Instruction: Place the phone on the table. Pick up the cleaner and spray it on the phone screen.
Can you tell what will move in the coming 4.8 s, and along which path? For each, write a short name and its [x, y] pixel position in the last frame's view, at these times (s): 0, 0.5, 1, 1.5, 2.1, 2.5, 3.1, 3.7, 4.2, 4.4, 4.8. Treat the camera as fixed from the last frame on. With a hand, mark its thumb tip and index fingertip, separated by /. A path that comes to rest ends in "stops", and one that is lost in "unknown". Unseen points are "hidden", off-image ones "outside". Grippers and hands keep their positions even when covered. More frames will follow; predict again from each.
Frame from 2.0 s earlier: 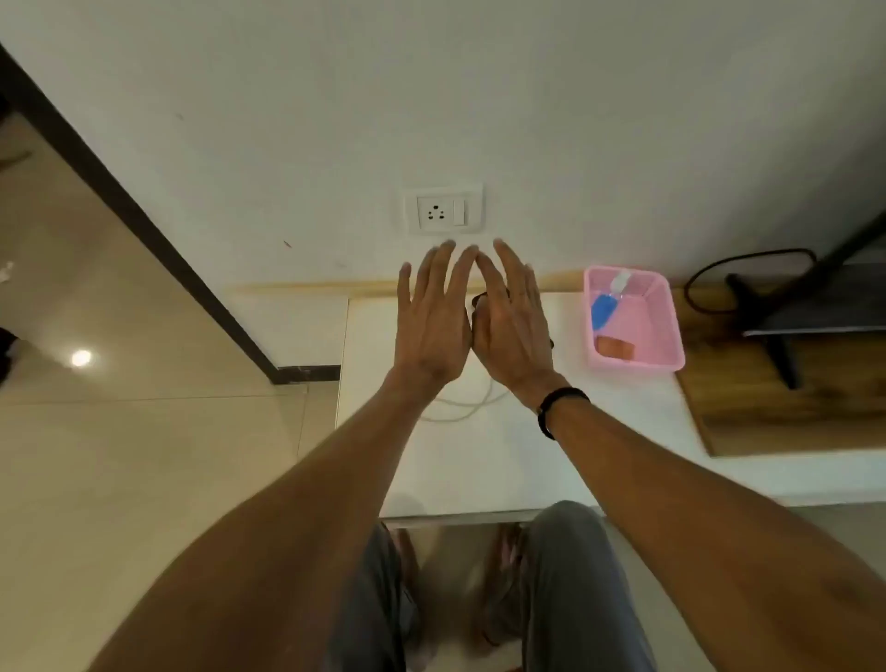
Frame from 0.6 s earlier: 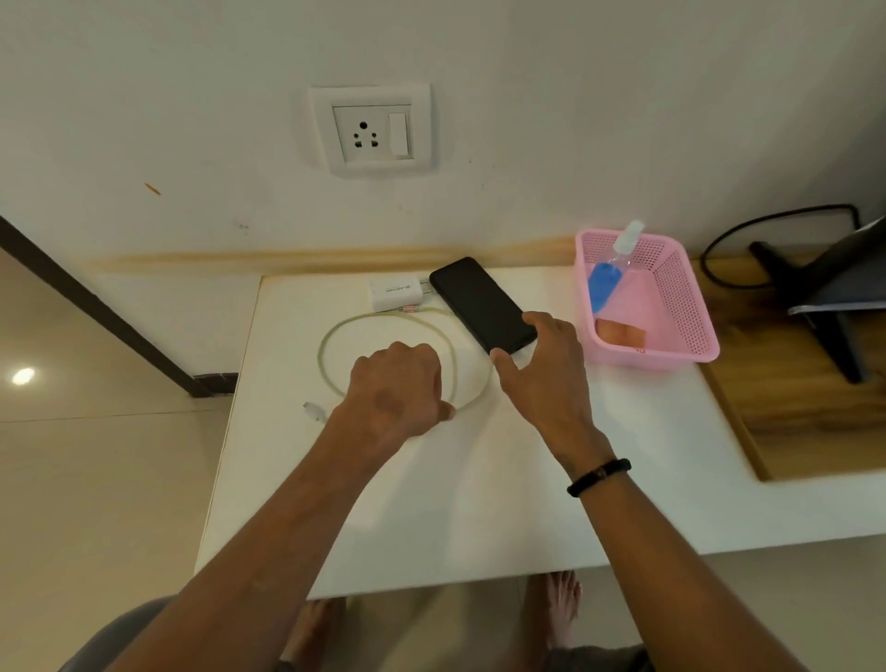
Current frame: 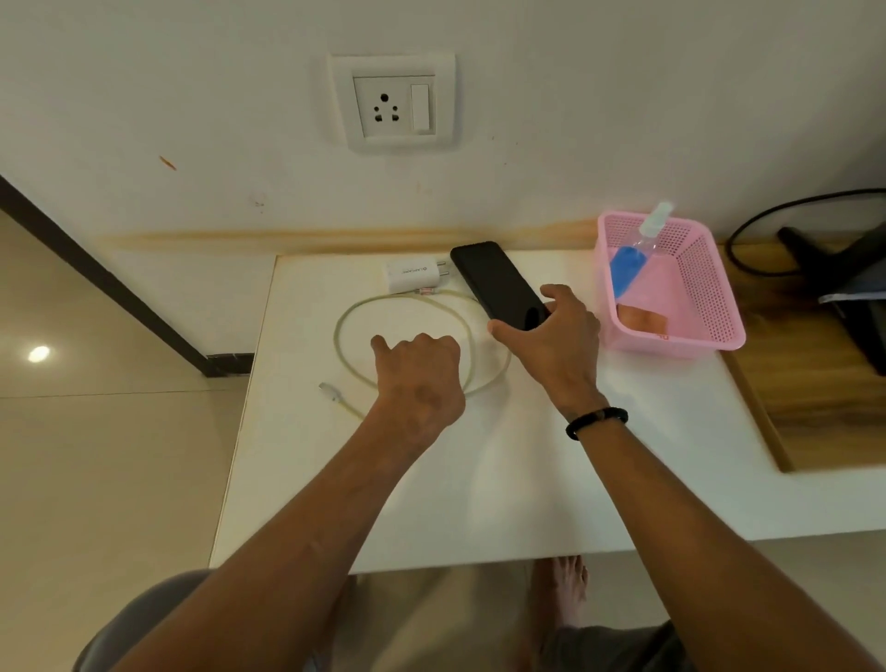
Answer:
black smartphone: [500, 288] [510, 331] [497, 384] [507, 419] [504, 439] [473, 449] [471, 444] [491, 443] stops
white charging cable: [413, 333] [394, 335] [415, 343] [409, 353] [397, 335] stops
left hand: [444, 386]/[437, 369] [427, 358]/[415, 341] [412, 339]/[436, 327] [459, 324]/[435, 372] [478, 334]/[447, 360] [463, 339]/[431, 359] [481, 349]/[452, 379] [571, 271]/[570, 283] [583, 295]/[585, 302] [587, 295]/[587, 300] [582, 294]/[577, 300]
right hand: [489, 318]/[543, 288] [517, 352]/[559, 357] [501, 411]/[551, 392] [523, 473]/[541, 394] [527, 521]/[544, 434] [509, 512]/[511, 430] [525, 470]/[493, 402] [600, 306]/[624, 285] [592, 306]/[624, 295] [610, 316]/[644, 303] [626, 262]/[671, 239]

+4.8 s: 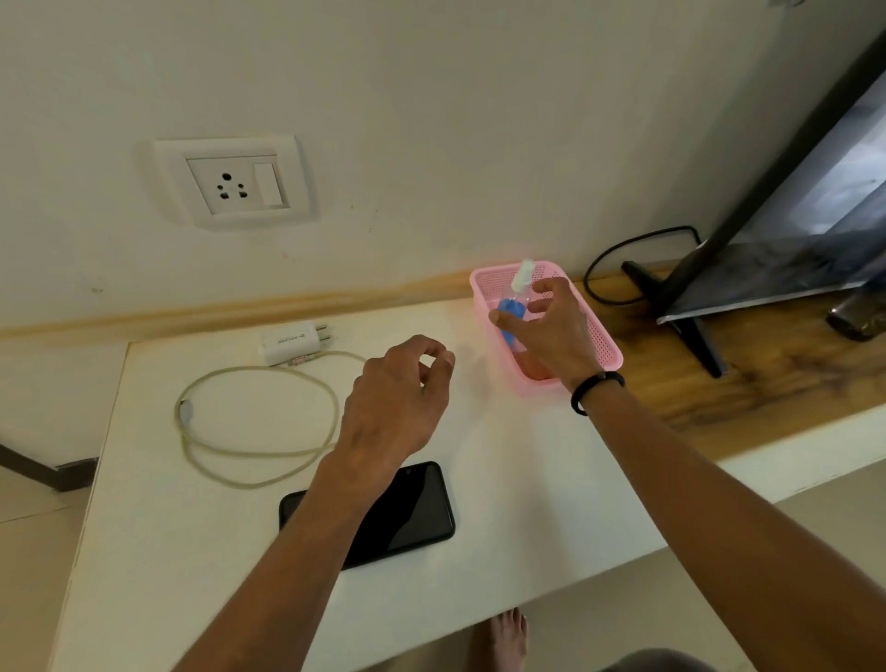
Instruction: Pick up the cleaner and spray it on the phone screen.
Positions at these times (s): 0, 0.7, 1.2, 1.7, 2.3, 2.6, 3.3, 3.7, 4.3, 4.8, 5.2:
spray bottle of blue cleaner: [515, 305] [486, 362] [441, 420] [431, 419] [438, 424] [436, 426] [442, 411] [455, 416] [467, 420] [472, 419] [467, 409]
small clear bottle cap: hidden hidden [438, 328] [420, 328] hidden hidden [392, 332] [411, 352] [405, 396] hidden hidden
left hand: [449, 349]/[449, 353] [427, 305]/[441, 301] [428, 319]/[462, 329] [420, 315]/[445, 328] [420, 314]/[447, 340] [424, 324]/[428, 340] [401, 311]/[410, 333] [414, 344]/[410, 346] [413, 402]/[413, 376] [415, 401]/[413, 386] [433, 369]/[441, 377]
right hand: [496, 308]/[532, 283] [478, 322]/[481, 330] [451, 335]/[404, 404] [433, 324]/[400, 414] [429, 327]/[399, 383] [427, 332]/[401, 380] [427, 350]/[415, 364] [444, 346]/[436, 368] [453, 350]/[453, 375] [458, 348]/[460, 371] [461, 342]/[466, 356]

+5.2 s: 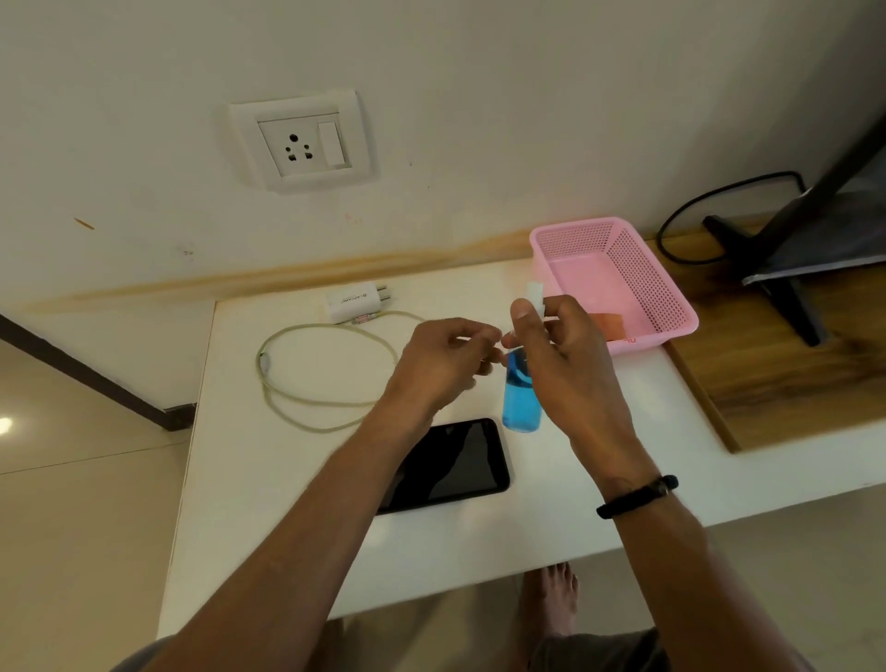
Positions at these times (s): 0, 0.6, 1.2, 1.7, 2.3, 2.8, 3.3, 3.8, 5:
spray bottle of blue cleaner: [525, 367] [546, 377] [550, 500] [522, 511] [544, 530] [531, 540] [523, 543] [589, 533] [532, 400]
left hand: [491, 327]/[498, 336] [484, 296]/[509, 339] [358, 556]/[364, 434] [364, 517]/[369, 433] [366, 515]/[372, 441] [349, 450]/[372, 446] [348, 439]/[366, 447] [355, 434]/[364, 448] [522, 394]/[502, 384]
right hand: [521, 298]/[525, 313] [585, 274]/[540, 330] [521, 394]/[519, 456] [478, 411]/[489, 468] [503, 408]/[516, 455] [482, 409]/[511, 464] [473, 408]/[492, 465] [533, 398]/[554, 460] [548, 343]/[546, 343]

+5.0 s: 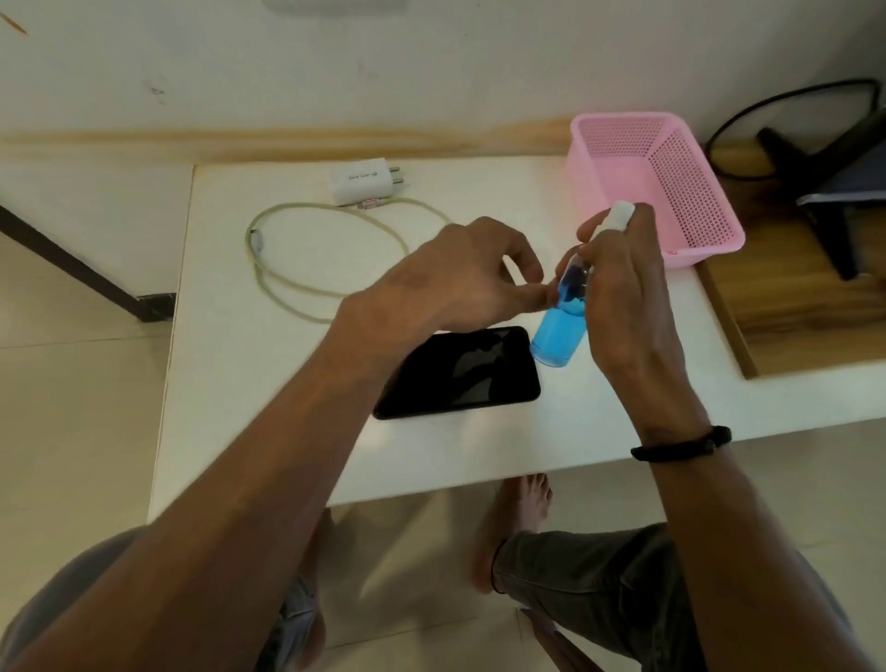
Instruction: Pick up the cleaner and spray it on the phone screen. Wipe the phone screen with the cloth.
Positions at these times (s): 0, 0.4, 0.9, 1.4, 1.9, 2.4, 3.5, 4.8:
spray bottle of blue cleaner: [573, 298] [577, 247] [553, 241] stops
small orange cloth: [633, 238] [633, 238] [633, 238] [648, 226] [638, 187] [543, 274] [515, 336] [504, 356]
left hand: [564, 290]/[537, 280] [587, 284]/[569, 225] [557, 269]/[546, 233] [540, 279]/[518, 203] [547, 163]/[539, 148] [525, 254]/[521, 259] [425, 417]/[426, 338] [415, 387]/[429, 327]
right hand: [596, 237]/[593, 237] [598, 209]/[591, 188] [672, 198]/[647, 241] [627, 204]/[615, 261] [755, 161]/[658, 195] [600, 220]/[561, 262] [514, 321]/[526, 354] [511, 355]/[496, 354]

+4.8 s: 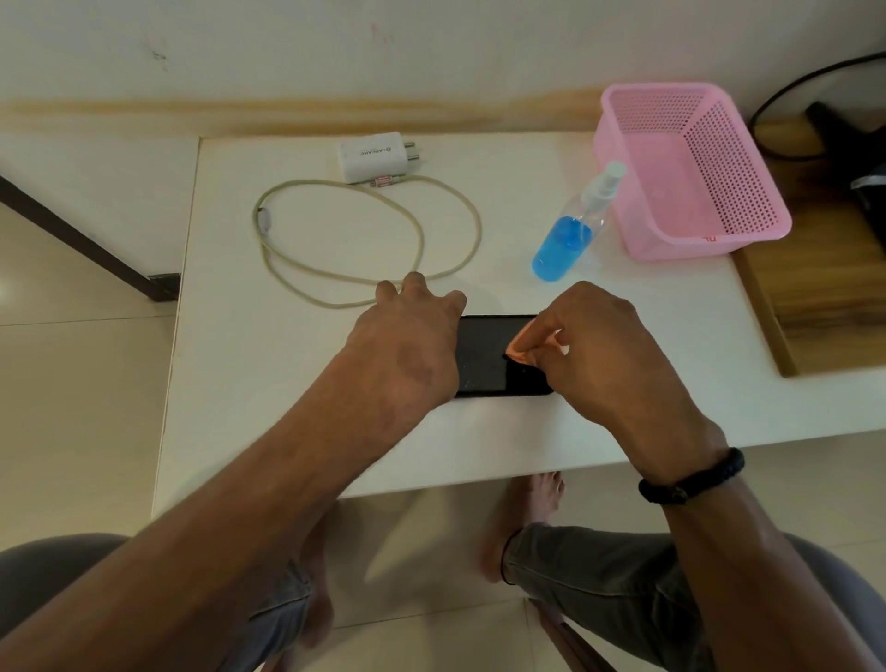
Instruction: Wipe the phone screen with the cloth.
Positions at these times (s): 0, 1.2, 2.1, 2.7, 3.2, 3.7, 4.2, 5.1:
black smartphone: [486, 356] [489, 356] [473, 359] [474, 366] [462, 358] [467, 362] [434, 348] [463, 368]
small orange cloth: [523, 346] [527, 390] [499, 402] [484, 326] [483, 403] [481, 319] [442, 387] [459, 338]
left hand: [428, 377]/[445, 314] [426, 369]/[448, 313] [420, 389]/[449, 318] [412, 394]/[422, 319] [403, 392]/[414, 328] [396, 393]/[424, 304] [391, 385]/[404, 312] [390, 387]/[405, 310]
right hand: [531, 346]/[515, 345] [532, 391]/[518, 385] [507, 399]/[482, 399] [489, 320]/[478, 320] [486, 407]/[472, 407] [489, 312]/[476, 313] [437, 386]/[424, 382] [461, 332]/[445, 339]

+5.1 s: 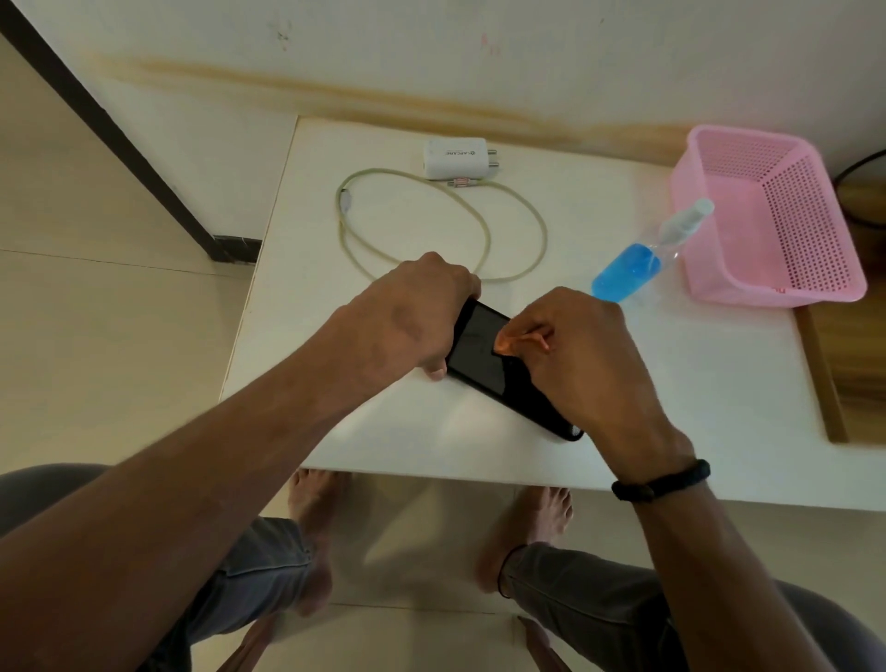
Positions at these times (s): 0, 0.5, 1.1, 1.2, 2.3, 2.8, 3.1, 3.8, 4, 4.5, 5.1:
black smartphone: [509, 371] [515, 362] [519, 366] [509, 366] [504, 371] [532, 384] [511, 374] [479, 372] [516, 384] [540, 384] [531, 382]
small orange cloth: [515, 341] [560, 428] [547, 334] [529, 329] [505, 336] [519, 364] [503, 320] [482, 362] [488, 378] [554, 334] [615, 363]
left hand: [440, 375]/[464, 306] [441, 369]/[471, 304] [442, 368]/[479, 293] [433, 361]/[480, 293] [447, 380]/[491, 307] [452, 379]/[486, 304] [451, 383]/[487, 305] [450, 385]/[485, 309] [455, 378]/[486, 303] [457, 396]/[476, 312] [460, 420]/[453, 325]
right hand: [517, 337]/[501, 340] [560, 433]/[543, 428] [554, 326]/[541, 324] [542, 324]/[522, 325] [508, 327]/[492, 330] [512, 364]/[511, 359] [507, 308]/[505, 312] [479, 366]/[452, 356] [496, 375]/[470, 367] [565, 336]/[547, 308] [605, 337]/[617, 341]

